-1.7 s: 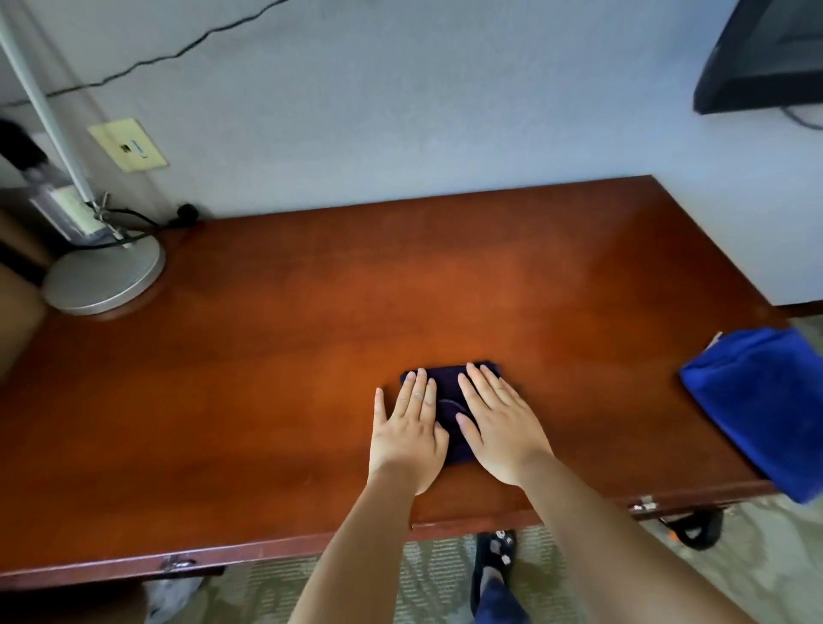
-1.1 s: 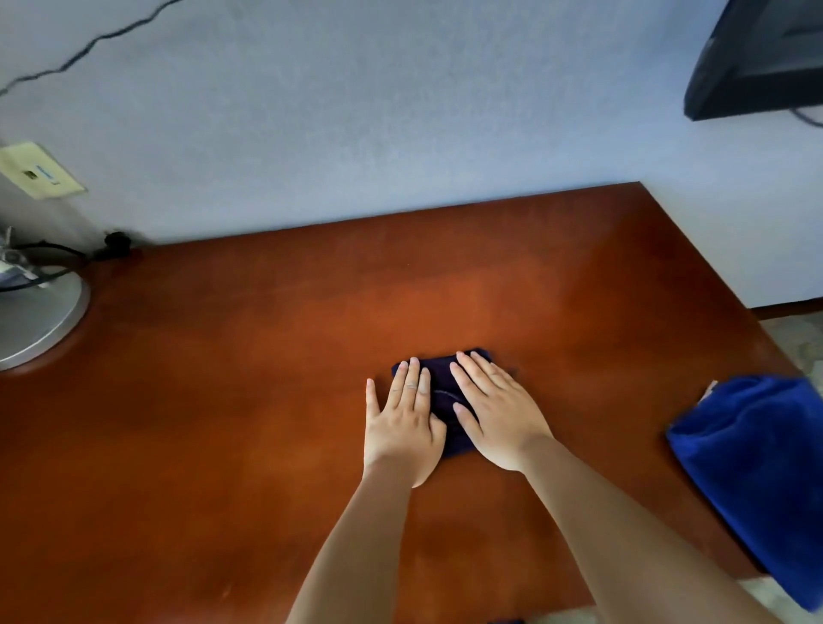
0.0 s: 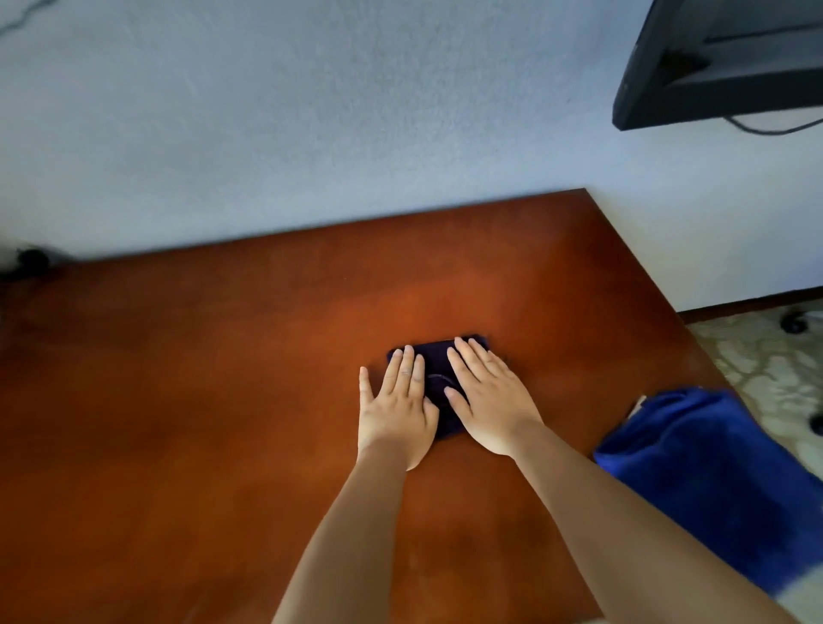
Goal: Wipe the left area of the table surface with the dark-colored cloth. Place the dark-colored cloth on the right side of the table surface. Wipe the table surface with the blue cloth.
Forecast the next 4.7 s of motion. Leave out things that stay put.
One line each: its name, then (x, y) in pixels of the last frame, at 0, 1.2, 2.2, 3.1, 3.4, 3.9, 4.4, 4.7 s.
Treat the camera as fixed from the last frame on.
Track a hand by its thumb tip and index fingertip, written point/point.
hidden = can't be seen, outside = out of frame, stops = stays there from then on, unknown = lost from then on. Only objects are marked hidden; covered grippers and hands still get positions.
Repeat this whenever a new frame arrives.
dark purple folded cloth: (440, 385) (530, 382) (662, 350) (680, 356) stops
blue folded cloth: (718, 482) (718, 482) (718, 482) (662, 502) (624, 505) (565, 498) (511, 521) (469, 525)
left hand: (428, 388)/(416, 347) (527, 396)/(491, 350) (654, 355)/(629, 319) (637, 462)/(620, 449) (591, 472)/(586, 454) (500, 467)/(498, 458) (454, 571)/(443, 550) (481, 590)/(455, 569)
right hand: (451, 384)/(449, 341) (544, 380)/(517, 336) (662, 346)/(656, 308) (661, 452)/(638, 388) (630, 467)/(612, 398) (594, 528)/(538, 449) (554, 554)/(466, 500) (494, 550)/(441, 507)

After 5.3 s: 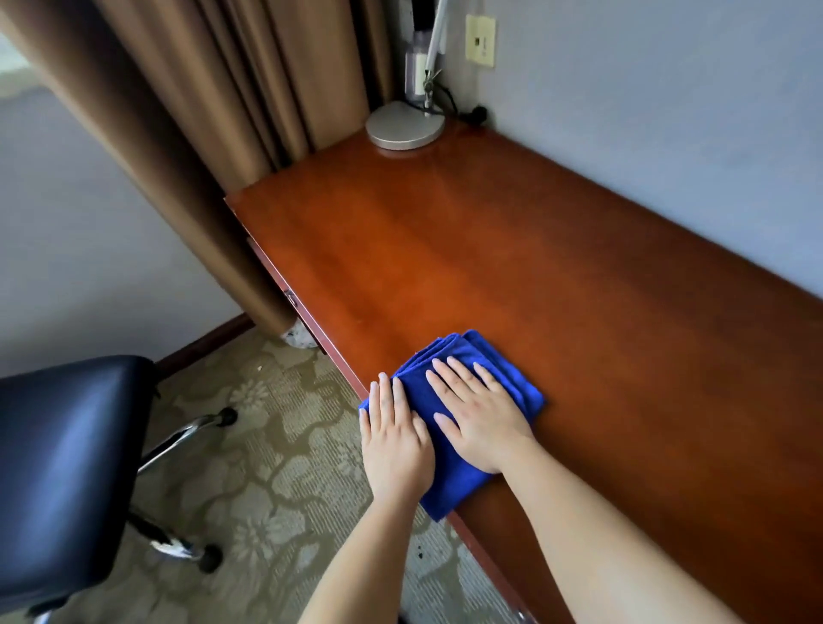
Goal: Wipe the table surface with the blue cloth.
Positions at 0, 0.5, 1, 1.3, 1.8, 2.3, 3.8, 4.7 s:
blue folded cloth: (449, 418) (370, 317) (326, 253) (299, 209) (283, 187) (284, 183) (322, 182) (322, 190)
left hand: (409, 416)/(390, 373) (336, 304)/(321, 287) (299, 240)/(291, 233) (278, 201)/(269, 195) (260, 180)/(251, 173) (263, 169)/(265, 170) (305, 153)/(332, 148) (304, 167)/(328, 164)
right hand: (440, 413)/(441, 382) (362, 312)/(368, 294) (319, 250)/(329, 236) (289, 201)/(295, 187) (268, 174)/(273, 165) (269, 170)/(281, 162) (324, 179)/(348, 177) (320, 184)/(345, 186)

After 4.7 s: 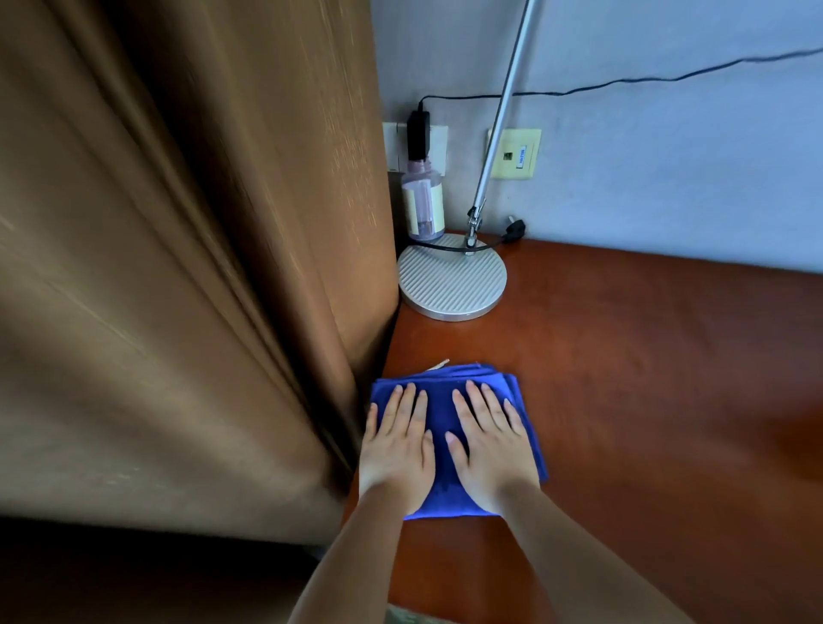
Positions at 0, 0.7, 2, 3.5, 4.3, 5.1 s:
blue folded cloth: (451, 439) (451, 370) (470, 404) (514, 438) (531, 369) (562, 468)
left hand: (427, 431)/(418, 391) (429, 357)/(426, 322) (446, 391)/(440, 351) (499, 432)/(485, 380) (511, 354)/(508, 319) (552, 451)/(537, 400)
right hand: (451, 434)/(462, 407) (448, 359)/(461, 326) (471, 399)/(478, 358) (513, 435)/(520, 398) (533, 363)/(537, 327) (559, 465)/(565, 428)

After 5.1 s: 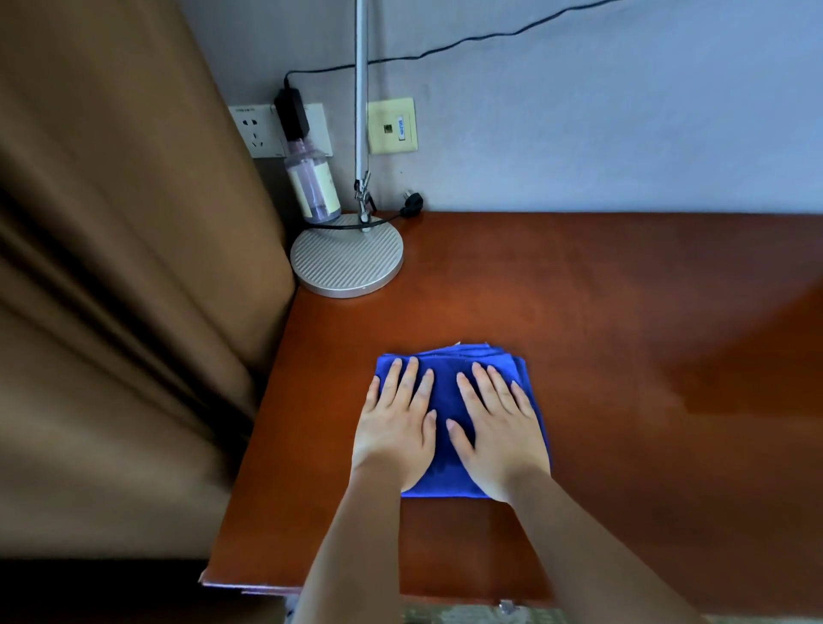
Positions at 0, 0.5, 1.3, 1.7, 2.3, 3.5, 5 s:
blue folded cloth: (455, 419) (460, 313) (470, 358) (468, 325) (469, 247) (466, 281) (470, 275)
left hand: (436, 402)/(428, 358) (442, 298)/(438, 268) (447, 341)/(441, 306) (450, 308)/(443, 277) (454, 234)/(449, 211) (452, 267)/(443, 241) (454, 261)/(446, 235)
right hand: (450, 417)/(462, 382) (458, 302)/(465, 271) (470, 353)/(477, 314) (470, 314)/(475, 282) (468, 237)/(476, 213) (467, 270)/(472, 242) (468, 265)/(475, 237)

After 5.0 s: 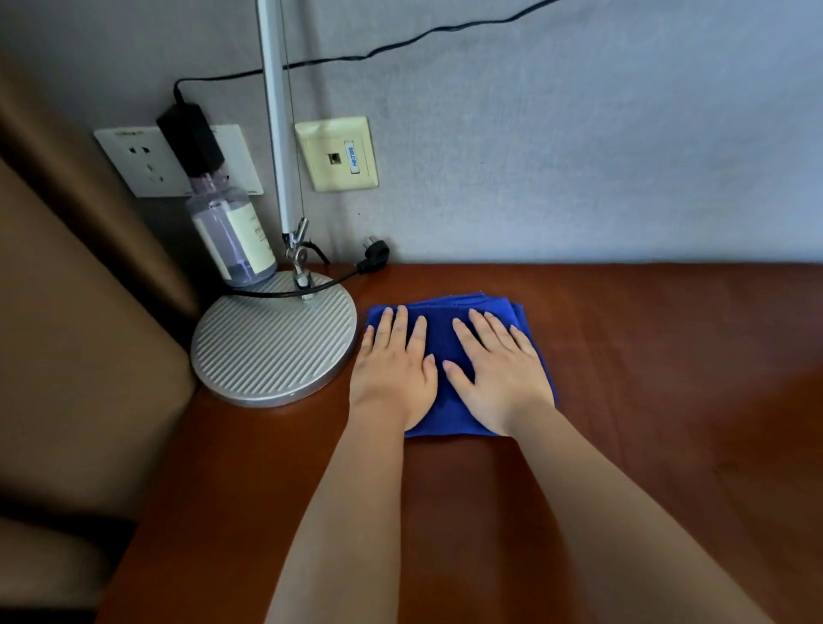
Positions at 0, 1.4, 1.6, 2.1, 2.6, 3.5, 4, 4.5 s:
blue folded cloth: (451, 365) (478, 385) (478, 352) (481, 301) (501, 373) (508, 297) (535, 364) (569, 406)
left hand: (429, 346)/(418, 305) (453, 363)/(444, 320) (456, 333)/(448, 294) (461, 282)/(455, 251) (477, 353)/(468, 311) (491, 280)/(485, 249) (514, 346)/(498, 306) (543, 387)/(524, 340)
right hand: (448, 354)/(458, 309) (472, 373)/(483, 326) (474, 342)/(483, 301) (476, 288)/(487, 256) (497, 364)/(508, 321) (506, 286)/(515, 254) (540, 356)/(537, 312) (568, 396)/(567, 343)

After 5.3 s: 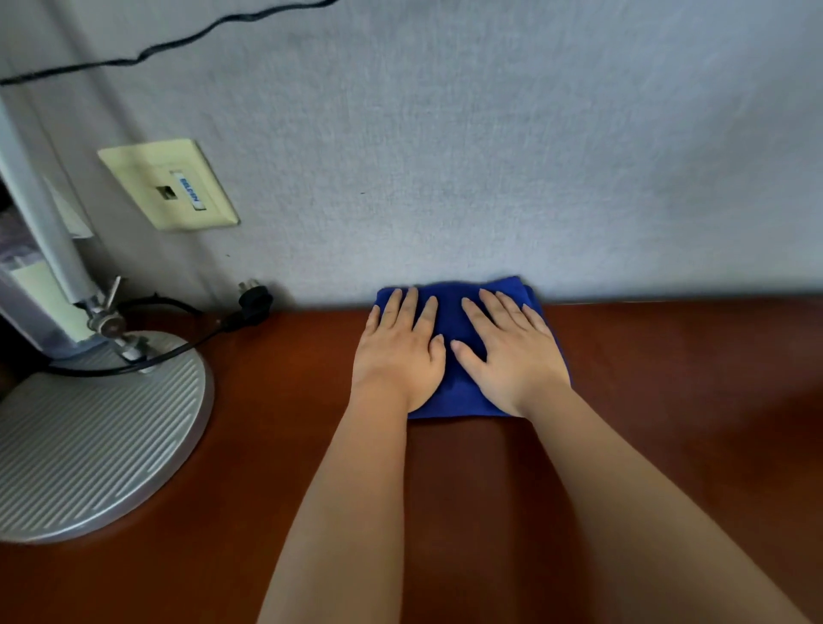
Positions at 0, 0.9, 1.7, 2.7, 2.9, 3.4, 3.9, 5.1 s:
blue folded cloth: (459, 347) (492, 396) (502, 404) (505, 343) (506, 353) (529, 431) (522, 351) (546, 445)
left hand: (437, 327)/(429, 286) (468, 375)/(457, 326) (476, 385)/(462, 335) (485, 322)/(476, 282) (487, 336)/(475, 294) (505, 413)/(489, 359) (503, 329)/(493, 288) (523, 421)/(506, 364)
right hand: (456, 334)/(466, 289) (488, 385)/(497, 330) (498, 393)/(508, 337) (503, 329)/(513, 286) (506, 342)/(518, 296) (528, 422)/(535, 361) (519, 336)/(528, 291) (557, 446)/(545, 365)

